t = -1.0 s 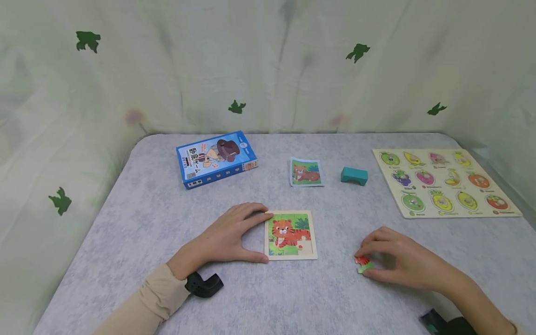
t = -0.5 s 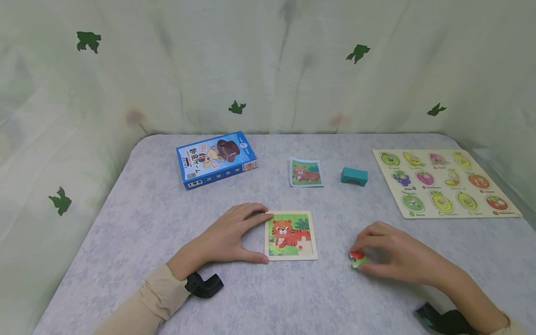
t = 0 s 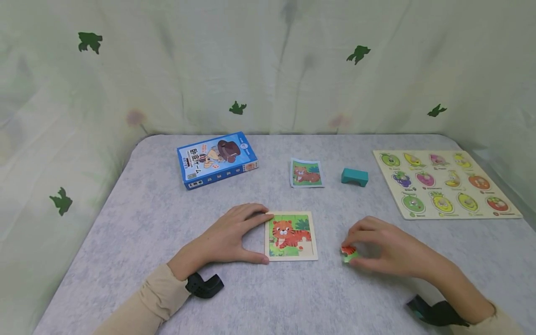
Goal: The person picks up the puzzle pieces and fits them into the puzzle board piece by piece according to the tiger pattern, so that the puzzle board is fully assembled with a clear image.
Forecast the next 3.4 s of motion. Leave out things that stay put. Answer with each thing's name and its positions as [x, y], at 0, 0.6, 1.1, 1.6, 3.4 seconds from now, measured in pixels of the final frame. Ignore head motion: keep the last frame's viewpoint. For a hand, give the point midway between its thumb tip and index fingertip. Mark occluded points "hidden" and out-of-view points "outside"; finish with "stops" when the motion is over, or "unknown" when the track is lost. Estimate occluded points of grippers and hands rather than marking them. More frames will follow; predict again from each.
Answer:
red and green puzzle piece: [349, 253] [337, 246] [328, 246] [317, 244] [305, 247]
right hand: [338, 257] [327, 250] [318, 249] [307, 247] [296, 251]

